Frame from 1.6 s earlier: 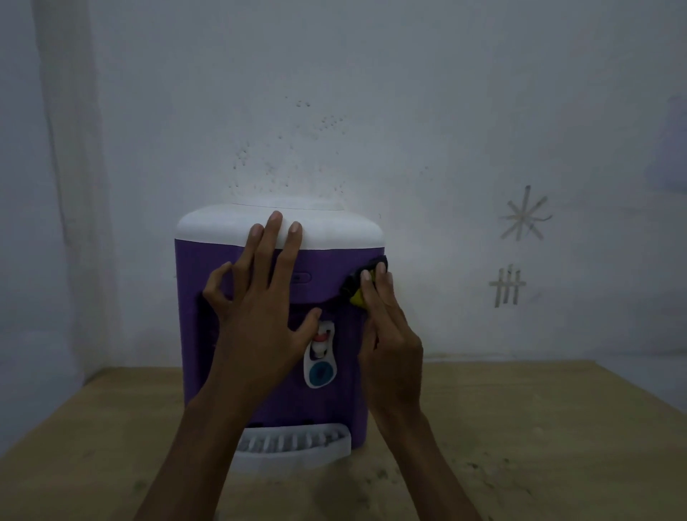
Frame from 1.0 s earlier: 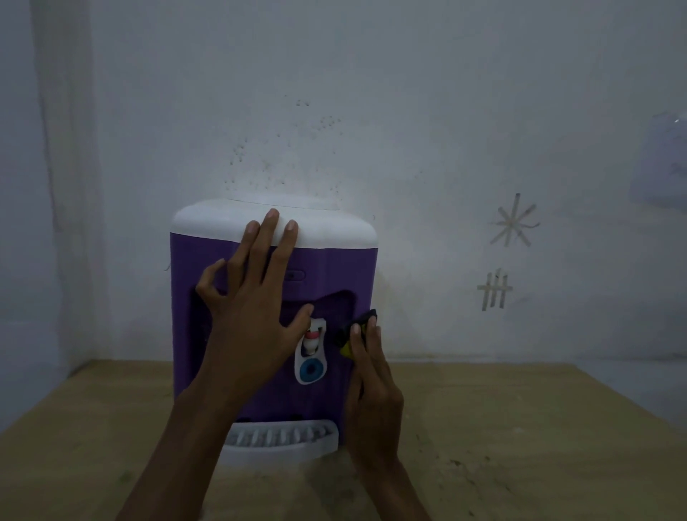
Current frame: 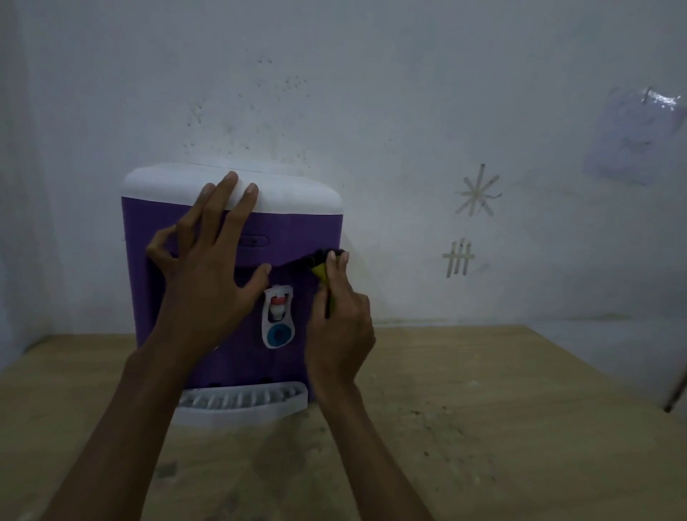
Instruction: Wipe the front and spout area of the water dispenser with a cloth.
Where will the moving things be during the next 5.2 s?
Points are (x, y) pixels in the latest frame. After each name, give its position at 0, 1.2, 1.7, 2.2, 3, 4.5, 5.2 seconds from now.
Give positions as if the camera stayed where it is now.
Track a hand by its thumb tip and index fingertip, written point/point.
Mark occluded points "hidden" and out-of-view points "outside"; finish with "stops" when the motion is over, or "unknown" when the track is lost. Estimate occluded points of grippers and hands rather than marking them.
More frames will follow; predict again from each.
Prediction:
black and yellow cloth: (323, 271) hidden hidden (311, 384) (317, 308) (321, 256) (325, 249)
left hand: (269, 268)/(247, 190) (275, 268)/(251, 192) (281, 272)/(251, 191) (279, 271)/(251, 190) (251, 274)/(248, 189) (241, 277)/(247, 190) (246, 278)/(248, 189)

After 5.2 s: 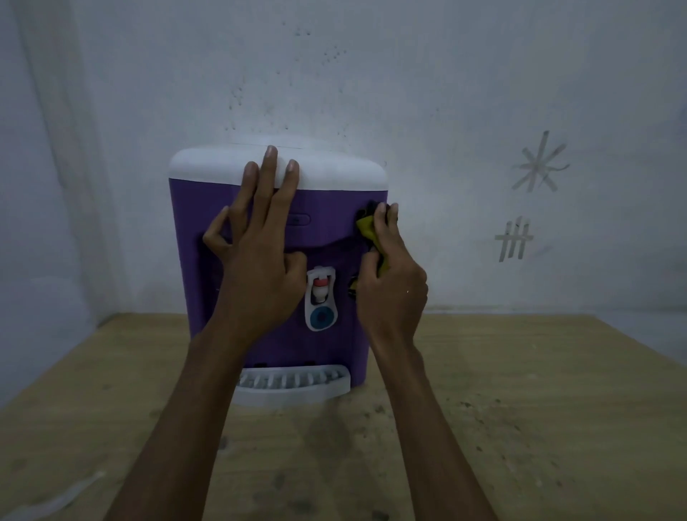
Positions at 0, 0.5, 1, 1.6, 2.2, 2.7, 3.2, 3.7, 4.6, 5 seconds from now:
black and yellow cloth: (368, 229) (400, 253) (334, 265) (313, 265) (316, 267) (283, 277) (253, 279) (210, 273) (196, 262) (194, 257)
left hand: (287, 259)/(288, 165) (241, 209)/(224, 126) (218, 233)/(210, 165) (205, 238)/(205, 167) (197, 247)/(204, 168) (188, 252)/(205, 171) (182, 256)/(205, 170) (177, 243)/(200, 171) (162, 230)/(191, 176) (163, 233)/(194, 178)
right hand: (378, 254)/(383, 204) (405, 262)/(413, 234) (346, 272)/(350, 253) (332, 259)/(317, 245) (329, 261)/(317, 245) (288, 255)/(274, 253) (263, 250)/(244, 250) (215, 248)/(200, 246) (196, 268)/(199, 264) (189, 265)/(196, 254)

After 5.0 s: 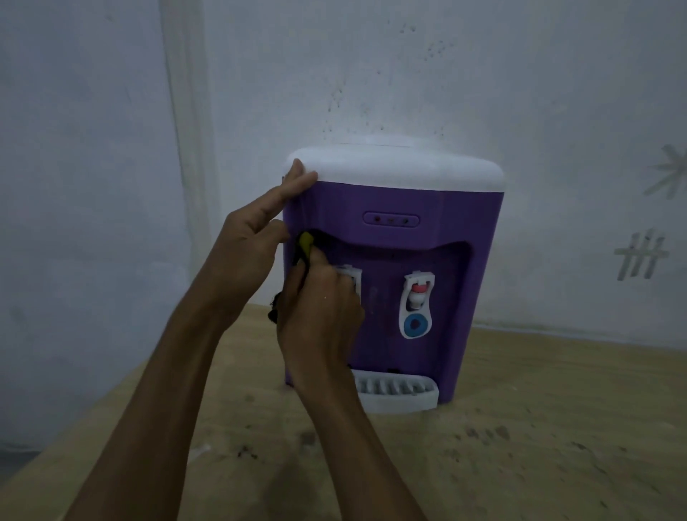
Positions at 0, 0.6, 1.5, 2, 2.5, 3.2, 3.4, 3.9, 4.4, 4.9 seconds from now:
black and yellow cloth: (302, 254) (301, 283) (301, 333) (301, 328) (302, 357) (303, 336) (301, 355) (306, 344) (304, 338) (305, 324)
left hand: (277, 228)/(310, 176) (276, 232)/(312, 215) (276, 238)/(313, 219) (279, 233)/(312, 215) stops
right hand: (298, 261)/(302, 251) (296, 292)/(303, 268) (300, 337)/(308, 317) (298, 332)/(307, 308) (300, 364)/(311, 342) (299, 342)/(306, 318) (299, 358)/(307, 337) (305, 345)/(307, 330) (303, 339)/(303, 324) (305, 326)/(306, 306)

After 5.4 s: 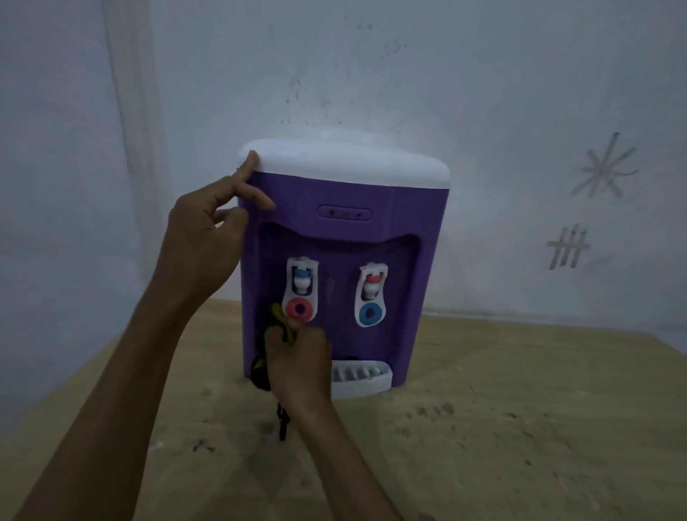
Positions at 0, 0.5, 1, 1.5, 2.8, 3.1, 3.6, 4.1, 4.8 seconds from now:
black and yellow cloth: (273, 327) (429, 257) (416, 263) (410, 273) (398, 339) (405, 260) (399, 314) (392, 351) (385, 357)
left hand: (234, 210)/(267, 205) (296, 226)/(315, 201) (334, 257)/(360, 207) (332, 255)/(360, 205) (337, 257)/(362, 209) (337, 258)/(361, 212) (336, 259)/(362, 211) (332, 259)/(362, 210) (277, 211)/(282, 144)
right hand: (278, 328)/(270, 347) (441, 273)/(440, 241) (452, 256)/(417, 243) (420, 284)/(411, 279) (407, 351)/(393, 346) (415, 265)/(410, 255) (410, 319)/(395, 316) (404, 360)/(389, 356) (397, 368)/(382, 358)

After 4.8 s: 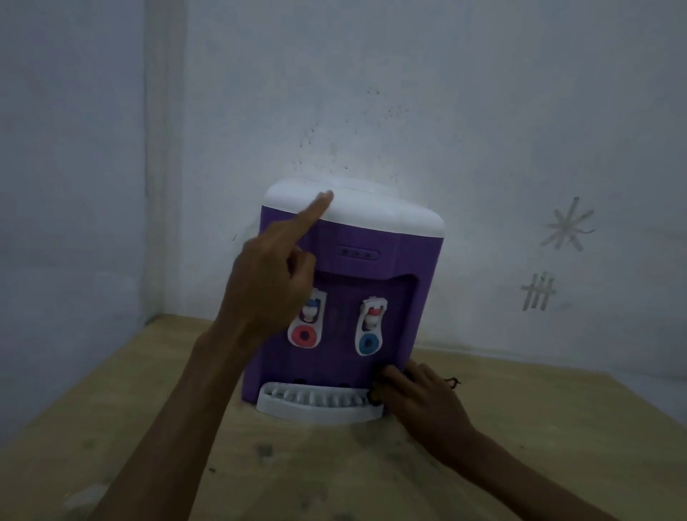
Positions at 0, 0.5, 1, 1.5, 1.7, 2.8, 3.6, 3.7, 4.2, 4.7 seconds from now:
black and yellow cloth: (380, 385) (254, 297) (245, 353) (248, 251) (246, 273) (364, 296) (297, 297) (314, 301) (335, 300) (309, 300)
left hand: (305, 248)/(316, 194) (230, 261)/(252, 255) (219, 263)/(235, 256) (208, 259)/(225, 251) (204, 257)/(221, 250) (291, 290)/(292, 282) (278, 311)/(293, 315) (286, 305)/(304, 306) (292, 305)/(300, 302) (281, 306)/(298, 307)
right hand: (391, 396)/(378, 386) (281, 300)/(257, 283) (255, 370)/(244, 361) (273, 254)/(264, 252) (265, 280)/(260, 274) (358, 292)/(358, 274) (304, 309)/(304, 284) (322, 308)/(321, 288) (330, 303)/(329, 288) (312, 305)/(307, 283)

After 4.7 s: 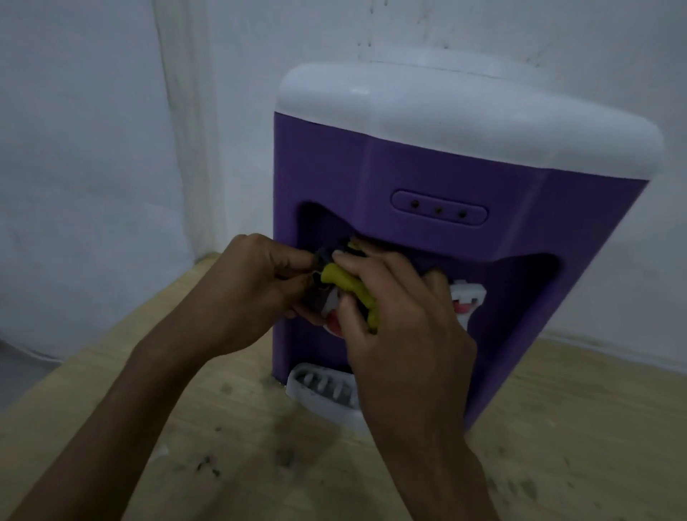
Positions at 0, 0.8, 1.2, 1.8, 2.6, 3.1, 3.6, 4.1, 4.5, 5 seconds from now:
black and yellow cloth: (347, 280) (361, 288) (391, 285) (352, 280) (373, 300) (378, 320) (367, 362) (373, 340) (362, 325) (347, 304)
left hand: (310, 278)/(335, 282) (320, 277)/(340, 274) (325, 279)/(342, 271) (315, 275)/(335, 283) (326, 278)/(342, 275) (327, 279)/(342, 273) (326, 280)/(341, 273) (326, 280)/(340, 274) (325, 280)/(339, 274) (320, 275)/(339, 272)
right hand: (351, 288)/(346, 251) (363, 292)/(358, 253) (375, 277)/(375, 254) (352, 284)/(341, 257) (366, 292)/(379, 270) (382, 298)/(372, 293) (370, 329)/(358, 366) (369, 321)/(368, 303) (374, 349)/(377, 310) (345, 324)/(349, 284)

